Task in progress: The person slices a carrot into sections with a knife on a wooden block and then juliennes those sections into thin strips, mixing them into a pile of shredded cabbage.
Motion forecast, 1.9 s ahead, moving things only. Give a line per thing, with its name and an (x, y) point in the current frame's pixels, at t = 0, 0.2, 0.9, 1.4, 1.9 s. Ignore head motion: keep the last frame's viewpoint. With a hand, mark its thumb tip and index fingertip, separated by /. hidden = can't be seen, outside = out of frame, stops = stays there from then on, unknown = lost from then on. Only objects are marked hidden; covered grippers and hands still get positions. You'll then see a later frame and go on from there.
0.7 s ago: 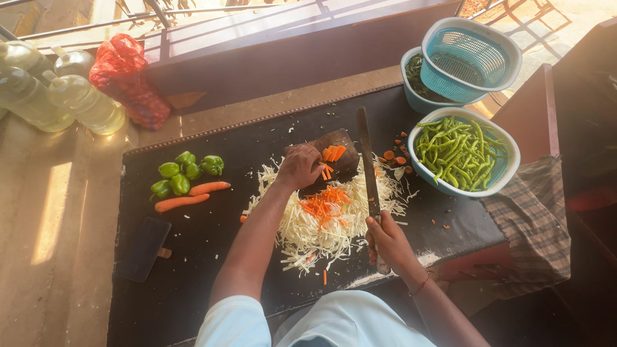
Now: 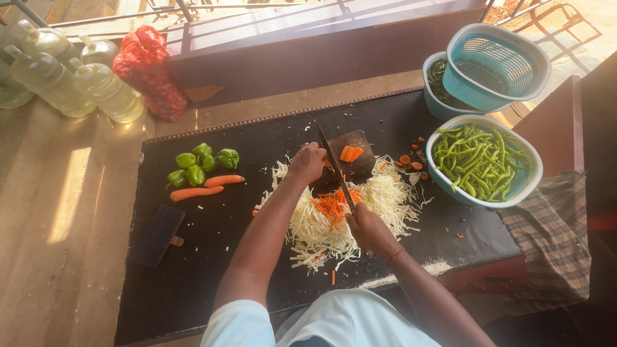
left hand: (324, 162)/(323, 158) (320, 159)/(324, 159) (315, 158)/(318, 156) (322, 161)/(320, 152) (342, 164)/(346, 147)
right hand: (348, 215)/(357, 219) (350, 218)/(361, 217) (341, 204)/(348, 208) (348, 194)/(354, 199) outside

